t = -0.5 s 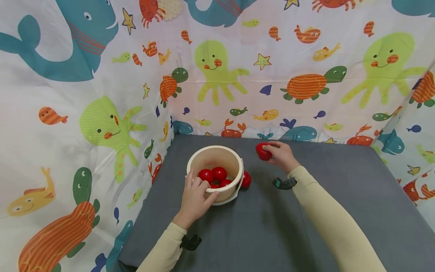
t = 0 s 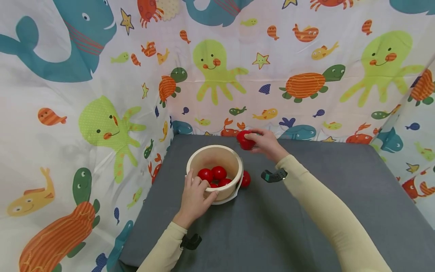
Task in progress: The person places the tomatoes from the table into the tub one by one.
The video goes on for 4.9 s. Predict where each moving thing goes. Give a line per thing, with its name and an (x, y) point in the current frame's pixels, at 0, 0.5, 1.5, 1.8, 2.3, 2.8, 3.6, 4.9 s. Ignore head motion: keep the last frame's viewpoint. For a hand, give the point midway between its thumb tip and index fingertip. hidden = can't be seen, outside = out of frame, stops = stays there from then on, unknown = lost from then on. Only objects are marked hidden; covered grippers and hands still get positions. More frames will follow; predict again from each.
red tomato: (245, 140) (219, 149) (219, 175) (217, 178) stops
right hand: (248, 133) (222, 142) (214, 159) (214, 158) (225, 148) (265, 138) (264, 164) (244, 172)

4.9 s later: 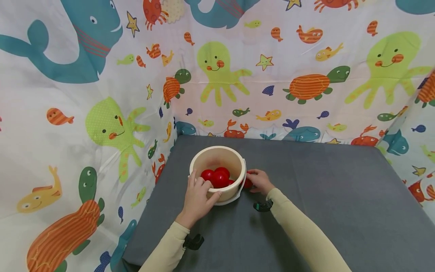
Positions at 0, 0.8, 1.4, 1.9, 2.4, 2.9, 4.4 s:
red tomato: (248, 181) (250, 182) (265, 175) (272, 157) (251, 140) (225, 149) (205, 173)
right hand: (247, 173) (249, 174) (267, 168) (274, 150) (252, 132) (226, 142) (230, 154)

